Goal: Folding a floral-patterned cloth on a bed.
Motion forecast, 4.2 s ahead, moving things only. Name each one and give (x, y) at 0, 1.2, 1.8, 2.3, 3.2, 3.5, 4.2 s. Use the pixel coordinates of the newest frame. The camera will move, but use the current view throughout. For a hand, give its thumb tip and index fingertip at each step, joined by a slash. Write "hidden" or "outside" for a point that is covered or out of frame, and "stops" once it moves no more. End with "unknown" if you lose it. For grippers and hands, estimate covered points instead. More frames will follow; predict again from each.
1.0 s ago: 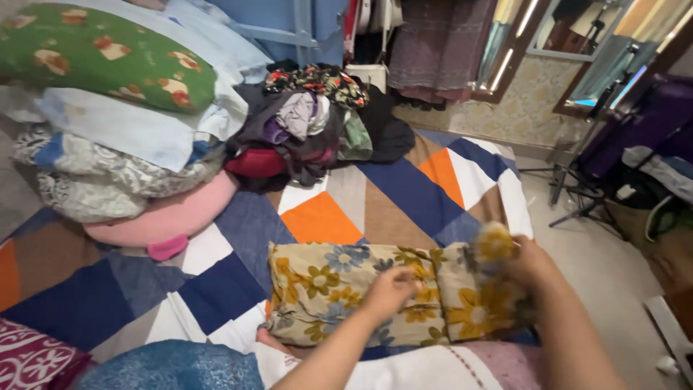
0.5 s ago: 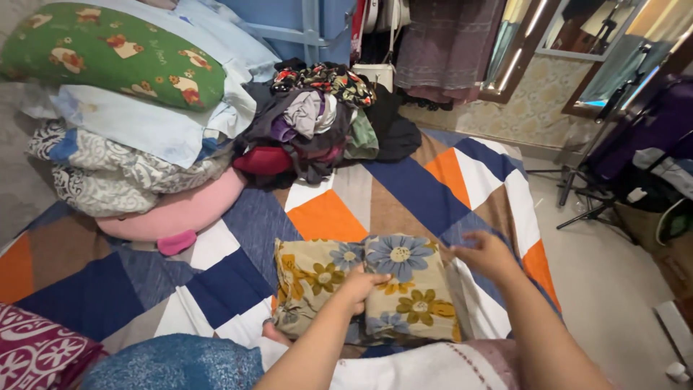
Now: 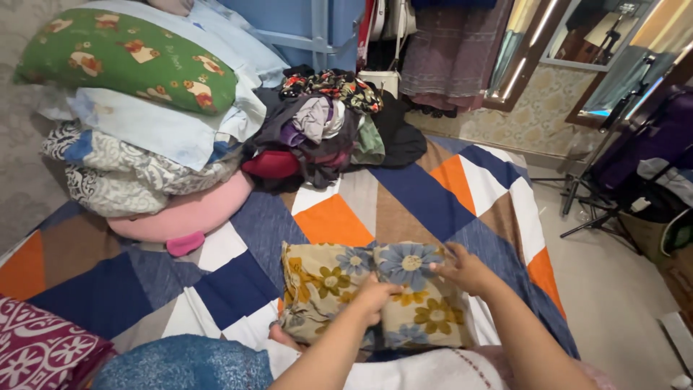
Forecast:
beige floral-patterned cloth: (374, 295) (403, 288) (413, 288) (420, 259) (401, 273) (401, 280) (412, 281)
left hand: (403, 289)/(399, 274) (509, 276)/(494, 270) (522, 279)/(512, 269) (526, 269)/(546, 264) (476, 269)/(458, 243) (512, 293)/(509, 266) (492, 304)/(473, 264)
right hand: (431, 268)/(449, 243) (553, 268)/(548, 280) (561, 262)/(556, 270) (559, 253)/(557, 269) (510, 278)/(518, 269) (510, 278)/(512, 273) (517, 274)/(519, 264)

